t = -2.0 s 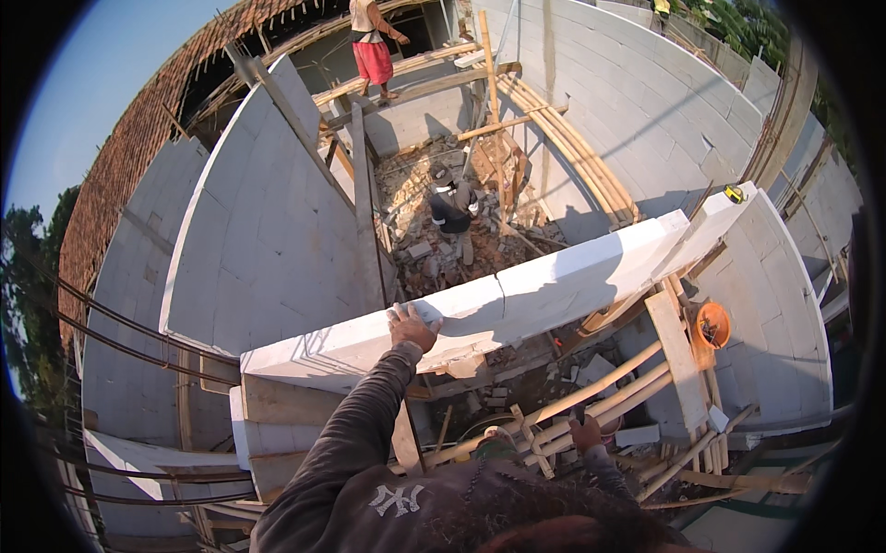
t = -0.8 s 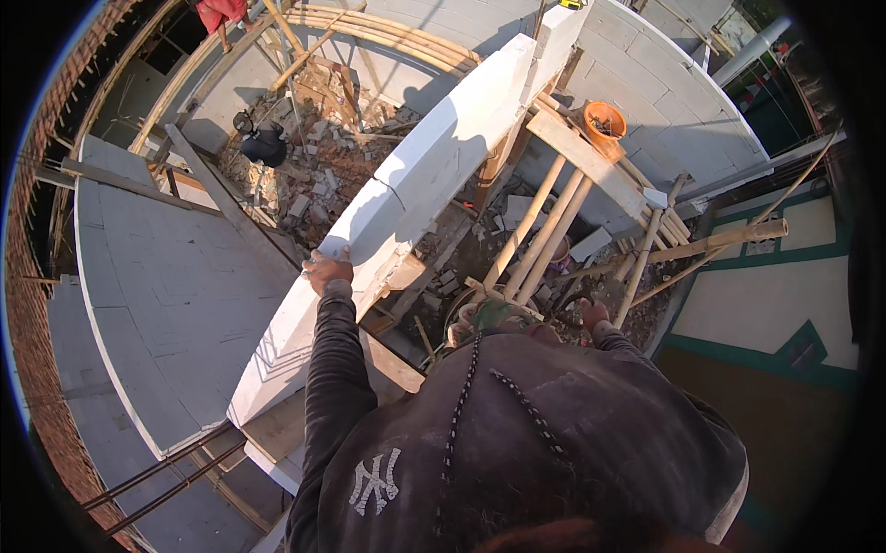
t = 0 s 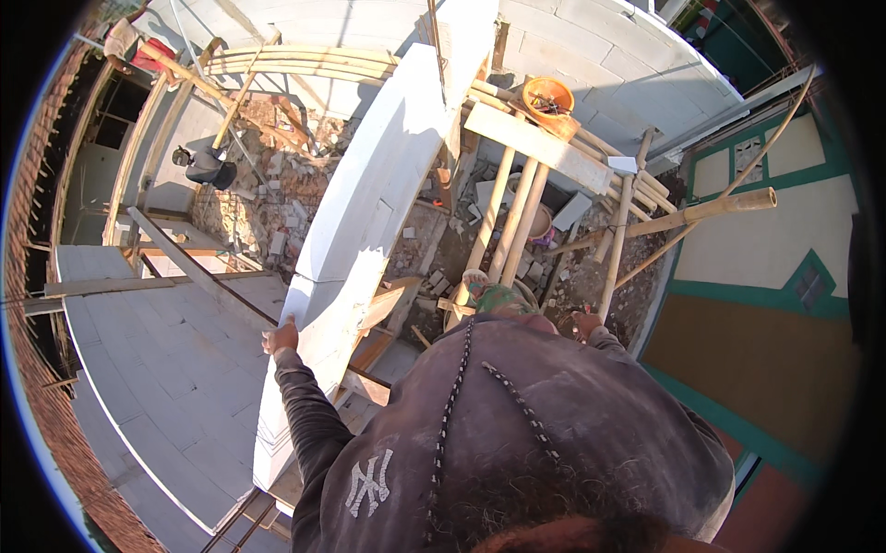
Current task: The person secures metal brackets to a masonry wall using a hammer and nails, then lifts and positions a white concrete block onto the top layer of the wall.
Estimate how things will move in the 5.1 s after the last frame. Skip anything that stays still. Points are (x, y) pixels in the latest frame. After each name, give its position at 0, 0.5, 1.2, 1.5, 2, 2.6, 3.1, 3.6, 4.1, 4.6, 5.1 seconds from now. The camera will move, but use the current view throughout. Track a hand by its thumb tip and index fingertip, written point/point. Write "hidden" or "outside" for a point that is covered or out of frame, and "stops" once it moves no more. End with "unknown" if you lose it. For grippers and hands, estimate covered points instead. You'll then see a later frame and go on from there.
coil of tie wire: (570, 321) (583, 262) (595, 252) (605, 173) (526, 54) (445, 14) (450, 7) (448, 10) (326, 123) (322, 138) (356, 139)
left hand: (291, 316)/(262, 330) (325, 237)/(290, 261) (321, 257)/(288, 277) (322, 261)/(289, 281) (368, 194)/(333, 211) (470, 52)/(417, 55) (470, 57)/(411, 49) (469, 59)/(411, 56) (367, 144)/(325, 178) (353, 152)/(320, 187) (361, 181)/(324, 162)
right hand: (565, 320)/(568, 319) (595, 266)/(596, 276) (604, 251)/(609, 260) (611, 163)/(621, 174) (525, 42)/(533, 55) outside/(441, 5) outside outside outside outside outside

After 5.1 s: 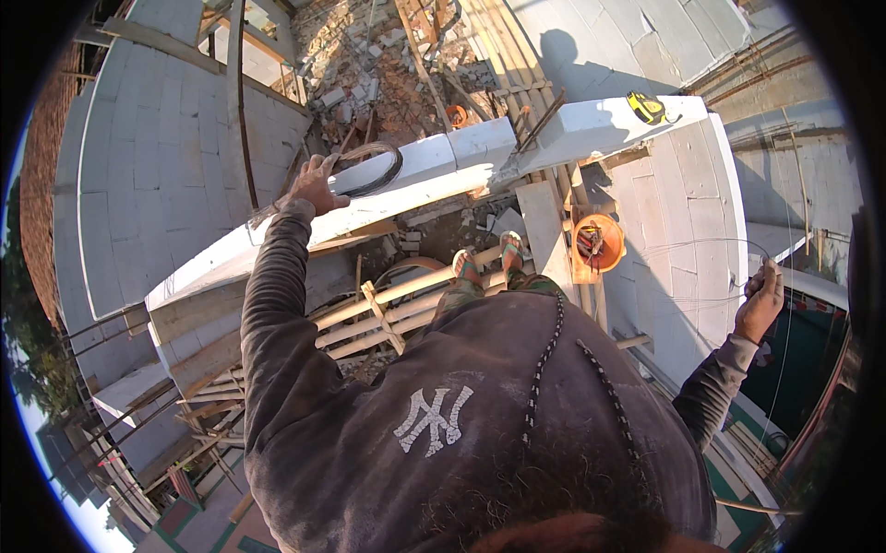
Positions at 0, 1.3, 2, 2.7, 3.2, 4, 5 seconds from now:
coil of tie wire: (360, 170) (347, 184) stops
thin strand of tie wire: (713, 241) (712, 233) (702, 230) (695, 230) (688, 223) (653, 205) (598, 136)
left hand: (342, 200)/(333, 154) (356, 218)/(332, 151) (341, 208)/(328, 160) (342, 215)/(323, 158) (351, 218)/(325, 159) (369, 221)/(337, 153) (540, 112)/(536, 115)
right hand: (770, 262)/(764, 258) (734, 249)/(726, 249) (727, 244)/(720, 242) (717, 245)/(708, 242) (719, 238)/(710, 237) (690, 218)/(681, 221) (629, 177)/(629, 169)

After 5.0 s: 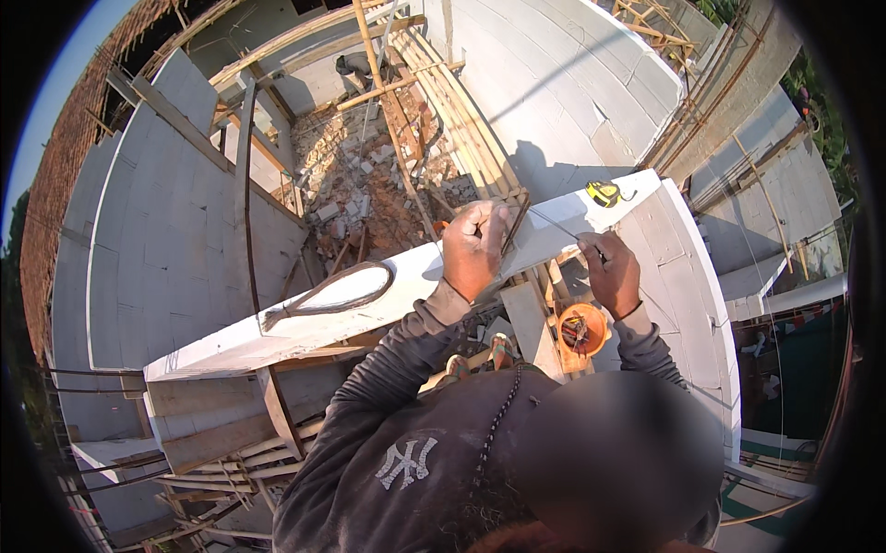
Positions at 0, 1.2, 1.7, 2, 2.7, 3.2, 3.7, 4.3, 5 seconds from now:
thin strand of tie wire: (551, 223) (554, 253) (550, 274) (533, 261) (511, 259) (509, 266) (500, 276) (490, 276) (494, 282)
left hand: (503, 212)/(501, 215) (518, 246)/(514, 252) (484, 290)/(471, 299) (444, 259)/(441, 271) (485, 245)/(481, 240) (494, 274)/(489, 269) (490, 280)/(494, 285) (480, 282)/(484, 288) (472, 287)/(477, 289)
right hand: (582, 251)/(582, 245) (586, 257)/(589, 259) (616, 260)/(617, 267) (623, 265)/(615, 272) (536, 262)/(532, 248) (532, 273)/(529, 264) (516, 281)/(514, 271) (505, 277)/(505, 277) (516, 292)/(517, 292)

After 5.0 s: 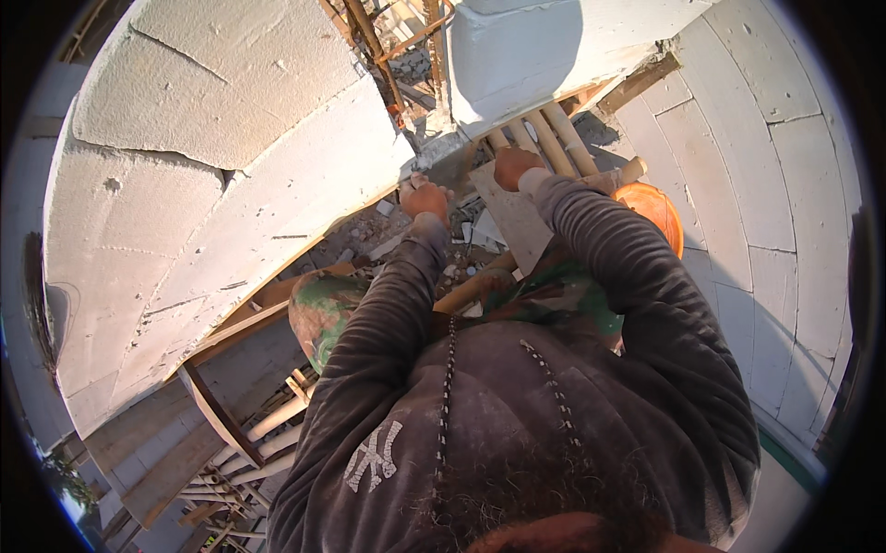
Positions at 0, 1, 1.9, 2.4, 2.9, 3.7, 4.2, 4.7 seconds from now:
left hand: (414, 172)/(425, 175) (428, 175)/(430, 187) (427, 176)/(430, 188) (425, 182)/(409, 193) (403, 191)/(396, 209) (417, 225)/(409, 233) (404, 308)/(402, 315) (382, 341)/(382, 349)
right hand: (505, 170)/(507, 169) (494, 119)/(502, 123) (577, 172)/(579, 174) (570, 170)/(574, 171) (555, 176)/(562, 182) (573, 328)/(583, 330) (567, 358)/(569, 364) (593, 373)/(591, 381)

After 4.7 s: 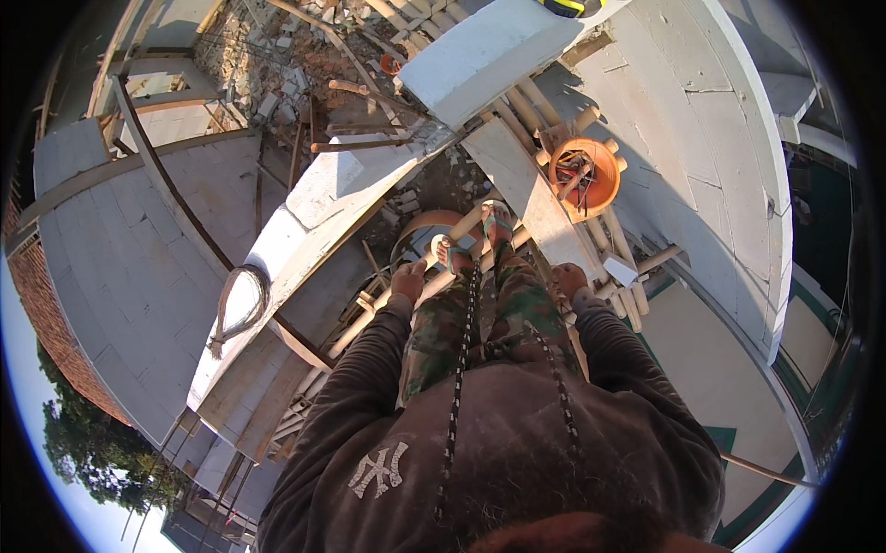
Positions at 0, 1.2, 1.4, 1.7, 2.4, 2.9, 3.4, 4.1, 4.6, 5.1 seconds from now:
thin strand of tie wire: hidden hidden hidden hidden hidden hidden hidden (260, 315) (578, 418) (528, 414)
left hand: (422, 260)/(422, 265) (292, 285)/(239, 251) (291, 285)/(239, 252) (293, 284)/(240, 251) (286, 284)/(241, 255) (288, 286)/(242, 256) (290, 280)/(242, 255) (288, 276)/(245, 253) (290, 284)/(234, 252) (430, 393)/(454, 334)
right hand: (551, 267)/(553, 272) (271, 263)/(284, 252) (269, 264)/(282, 249) (272, 255)/(282, 245) (277, 256)/(284, 255) (280, 247)/(293, 237) (270, 248)/(271, 257) (308, 311)/(311, 307) (659, 489)/(679, 442) (633, 448)/(643, 439)

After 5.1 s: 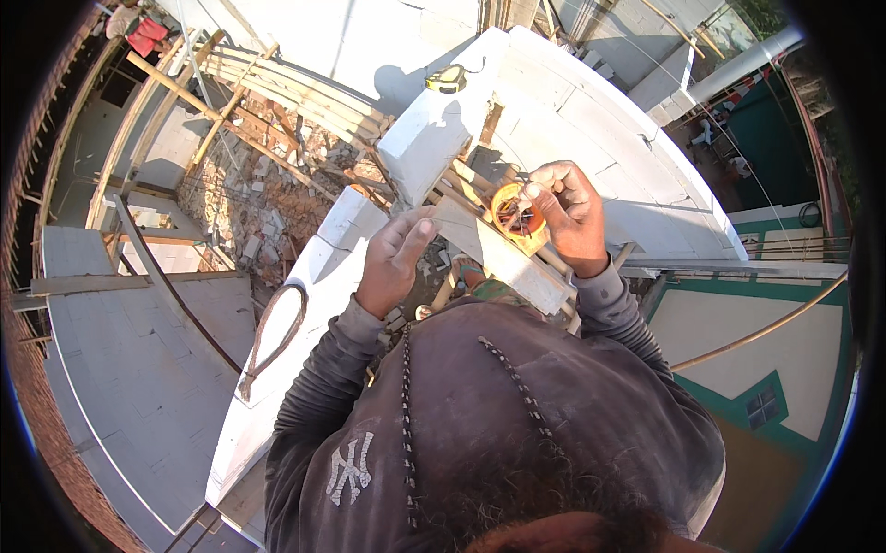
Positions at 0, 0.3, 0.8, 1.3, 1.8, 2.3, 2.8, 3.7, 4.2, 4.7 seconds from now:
thin strand of tie wire: (478, 212) (499, 142) (457, 95) (518, 116) (530, 146) (547, 139) (546, 120) (454, 76) (369, 130) (343, 155)
left hand: (426, 224)/(432, 212) (483, 116)/(503, 117) (450, 69)/(466, 62) (520, 135)/(535, 137) (522, 159)/(533, 172) (533, 151)/(541, 161) (537, 134)/(541, 144) (191, 65)/(202, 67) (76, 136)/(79, 140) (59, 191)/(67, 188)
right hand: (535, 189)/(534, 180) (527, 188)/(527, 179) (508, 213)/(508, 215) (555, 80)/(549, 50) (535, 130)/(526, 99) (553, 126)/(547, 98) (568, 110)/(559, 92) (609, 131)/(602, 128) (598, 228)/(589, 230) (585, 214)/(589, 215)

